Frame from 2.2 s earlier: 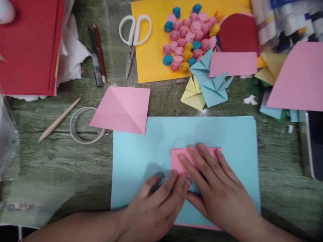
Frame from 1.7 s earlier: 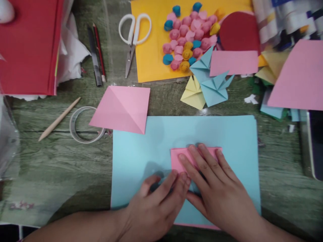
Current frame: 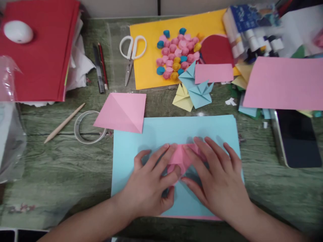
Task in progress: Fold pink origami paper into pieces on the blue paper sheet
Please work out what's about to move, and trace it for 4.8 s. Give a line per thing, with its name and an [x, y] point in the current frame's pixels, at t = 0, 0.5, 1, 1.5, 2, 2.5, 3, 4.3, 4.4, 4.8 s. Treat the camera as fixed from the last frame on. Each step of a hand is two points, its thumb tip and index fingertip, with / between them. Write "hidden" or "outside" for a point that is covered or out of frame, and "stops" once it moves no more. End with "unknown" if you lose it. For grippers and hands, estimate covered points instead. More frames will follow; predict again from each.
creased pink origami paper: [182, 157] [184, 157] [187, 156] [186, 156] [186, 156] [189, 155] [191, 155] [182, 165] [181, 165] [177, 168]
left hand: [172, 185]/[177, 171] [172, 184]/[179, 169] [175, 181]/[176, 171] [175, 180]/[179, 167] [175, 180]/[181, 166] [179, 183]/[181, 166] [196, 196]/[192, 163] [176, 188]/[179, 159] [176, 195]/[180, 161] [174, 201]/[183, 169]
right hand: [183, 173]/[186, 149] [193, 168]/[191, 147] [211, 161]/[207, 150] [203, 160]/[204, 142] [208, 158]/[208, 143] [209, 157]/[208, 144] [208, 159]/[207, 145] [208, 157]/[206, 148] [208, 157]/[205, 147] [192, 158]/[179, 149]

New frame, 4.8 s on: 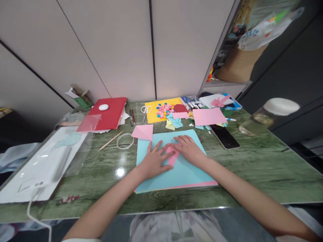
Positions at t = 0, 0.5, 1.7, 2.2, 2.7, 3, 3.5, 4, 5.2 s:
creased pink origami paper: [173, 153] [176, 150] [163, 150] [163, 150] [167, 148] [168, 149] [170, 155] [173, 158] [173, 157]
left hand: [173, 168]/[175, 152] [172, 167]/[175, 152] [157, 151]/[163, 146] [157, 146]/[159, 144] [164, 144]/[167, 140] [165, 144]/[166, 145] [167, 142]/[165, 146] [170, 151]/[170, 146] [167, 146]/[168, 145]
right hand: [179, 149]/[173, 145] [192, 145]/[187, 144] [166, 147]/[169, 148] [168, 144]/[166, 142] [170, 143]/[170, 143] [170, 143]/[171, 145] [175, 139]/[181, 144] [177, 146]/[177, 146] [186, 144]/[187, 145]

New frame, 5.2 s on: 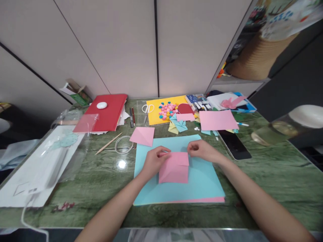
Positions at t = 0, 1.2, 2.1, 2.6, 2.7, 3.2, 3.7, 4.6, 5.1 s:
creased pink origami paper: [175, 167] [180, 172] [178, 177] [175, 174] [174, 170] [176, 167] [176, 179] [179, 170] [177, 173]
left hand: [169, 154]/[170, 153] [165, 160]/[167, 161] [174, 162]/[174, 165] [172, 159]/[172, 164] [169, 157]/[169, 161] [170, 156]/[169, 158] [170, 163]/[173, 163] [173, 160]/[172, 161] [173, 160]/[172, 164]
right hand: [191, 153]/[191, 154] [183, 154]/[182, 156] [180, 160]/[178, 162] [186, 159]/[184, 161] [188, 156]/[187, 159] [182, 154]/[183, 157] [178, 162]/[180, 165] [182, 156]/[179, 155] [184, 158]/[184, 160]

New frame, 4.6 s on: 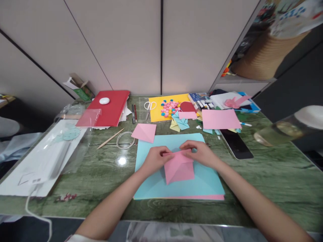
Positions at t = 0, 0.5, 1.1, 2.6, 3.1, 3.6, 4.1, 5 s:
creased pink origami paper: [179, 167] [178, 170] [182, 172] [177, 174] [184, 161] [181, 174] [178, 165] [179, 179]
left hand: [174, 156]/[172, 158] [174, 157]/[173, 160] [174, 156]/[173, 159] [169, 159]/[171, 160] [163, 152]/[164, 153] [176, 160]/[174, 162] [172, 154]/[170, 156] [179, 160]/[181, 154]
right hand: [183, 153]/[180, 152] [185, 155]/[185, 157] [185, 152]/[184, 154] [180, 155]/[181, 158] [189, 146]/[190, 149] [182, 157]/[181, 159] [195, 150]/[194, 151] [181, 161]/[180, 163]

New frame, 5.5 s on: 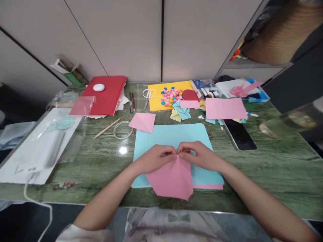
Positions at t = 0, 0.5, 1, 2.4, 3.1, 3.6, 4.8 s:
creased pink origami paper: [173, 178] [174, 180] [175, 177] [172, 167] [172, 164] [176, 162] [175, 159]
left hand: [176, 156]/[175, 162] [176, 160]/[178, 164] [177, 157]/[178, 163] [173, 150]/[168, 154] [172, 148]/[168, 152] [175, 152]/[166, 156] [174, 149]/[165, 153]
right hand: [181, 154]/[179, 157] [183, 159]/[182, 161] [183, 156]/[183, 159] [180, 146]/[183, 148] [180, 144]/[182, 145] [181, 137]/[184, 140] [183, 135]/[184, 138]

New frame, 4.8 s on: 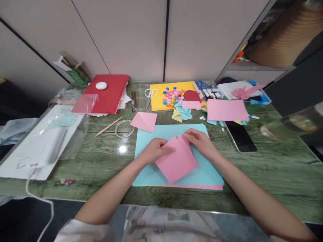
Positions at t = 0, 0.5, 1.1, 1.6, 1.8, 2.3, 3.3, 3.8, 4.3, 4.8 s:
creased pink origami paper: [177, 159] [181, 157] [179, 154] [177, 146] [176, 140] [174, 137] [171, 136] stops
left hand: [175, 149]/[166, 153] [176, 156]/[173, 153] [175, 154]/[172, 151] [170, 144]/[166, 141] [167, 138]/[164, 134] [164, 133]/[161, 129] [163, 132]/[160, 129] [163, 132]/[161, 129] [157, 126]/[157, 131] [154, 126]/[152, 133]
right hand: [184, 135]/[186, 139] [186, 134]/[191, 138] [187, 133]/[190, 138] [192, 129]/[194, 133] [195, 127]/[196, 131] [196, 126]/[197, 130] [193, 128]/[188, 130] [188, 136]/[184, 131] [191, 131]/[192, 135] [189, 132]/[192, 136]

